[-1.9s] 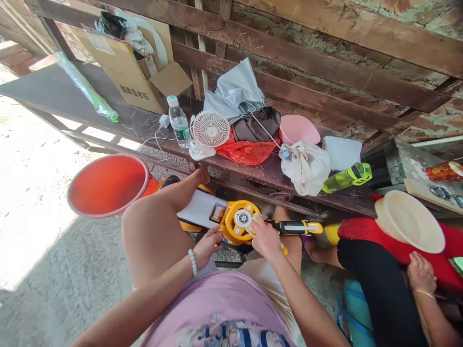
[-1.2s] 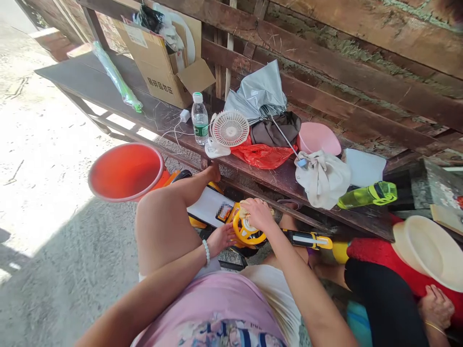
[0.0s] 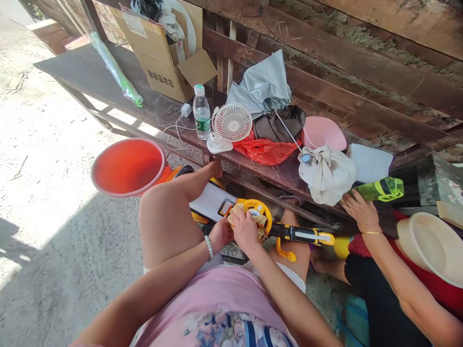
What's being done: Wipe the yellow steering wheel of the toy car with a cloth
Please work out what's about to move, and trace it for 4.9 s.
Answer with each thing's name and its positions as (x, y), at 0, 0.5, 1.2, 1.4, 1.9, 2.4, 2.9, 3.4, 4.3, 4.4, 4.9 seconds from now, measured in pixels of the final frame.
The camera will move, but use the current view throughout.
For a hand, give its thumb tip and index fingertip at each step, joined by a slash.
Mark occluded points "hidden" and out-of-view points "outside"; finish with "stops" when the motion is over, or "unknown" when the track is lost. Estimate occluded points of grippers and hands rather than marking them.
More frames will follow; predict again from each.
pale yellow cloth: (242, 216) (260, 241) (250, 251) (254, 256) (248, 220) (251, 213) (259, 205) (266, 233) (259, 244) (256, 250) (271, 238)
left hand: (227, 218)/(237, 221) (238, 222)/(242, 224) stops
right hand: (237, 222)/(232, 213) (266, 247)/(257, 234) (256, 236)/(253, 235) (251, 246)/(251, 242) (245, 232)/(243, 219) (253, 218)/(252, 209) (261, 205)/(262, 197) (264, 227)/(269, 226) (268, 229)/(254, 230) (257, 237)/(249, 239) (269, 237)/(277, 228)

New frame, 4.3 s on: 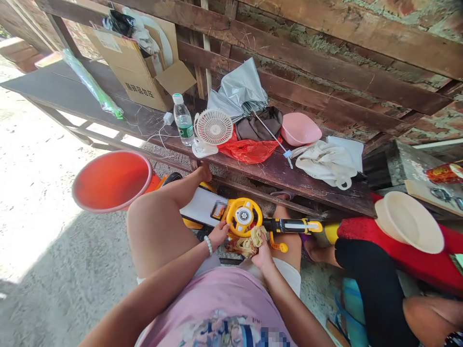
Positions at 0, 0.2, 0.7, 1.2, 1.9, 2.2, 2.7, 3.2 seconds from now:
pale yellow cloth: (252, 241) (249, 247) (263, 234) (258, 238) (252, 243) (249, 245) (254, 241) (258, 236)
right hand: (259, 225)/(246, 228) (248, 234)/(242, 238) (261, 233)/(269, 224) (238, 236)/(233, 229) unknown

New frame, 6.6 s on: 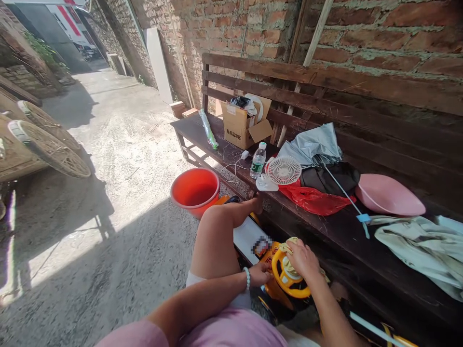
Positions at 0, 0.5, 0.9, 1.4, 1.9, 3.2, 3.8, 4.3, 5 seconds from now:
pale yellow cloth: (291, 258) (286, 257) (302, 287) (281, 253) (290, 295) (268, 285) (296, 260) (279, 280) (292, 256)
right hand: (289, 253)/(285, 245) (292, 257)/(284, 246) (304, 286)/(304, 281) (282, 257)/(280, 247) (295, 302)/(285, 288) (272, 289)/(271, 272) (283, 253)/(277, 245) (282, 298)/(275, 286) (295, 254)/(294, 241)

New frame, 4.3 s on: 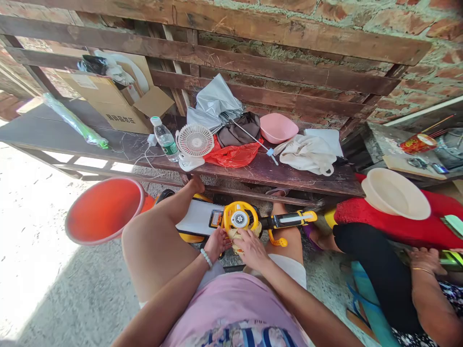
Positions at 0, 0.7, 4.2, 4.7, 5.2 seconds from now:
pale yellow cloth: (235, 238) (238, 213) hidden (254, 236) (257, 230)
right hand: (241, 249)/(234, 245) (239, 210)/(236, 200) unknown

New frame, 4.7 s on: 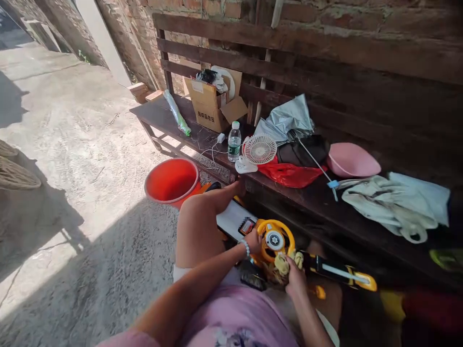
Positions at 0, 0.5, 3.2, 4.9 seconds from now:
pale yellow cloth: (286, 263) (292, 259) (275, 254) (281, 263)
right hand: (284, 254)/(284, 255) (288, 251)/(294, 250) (271, 249)/(273, 243) (279, 266)/(283, 257)

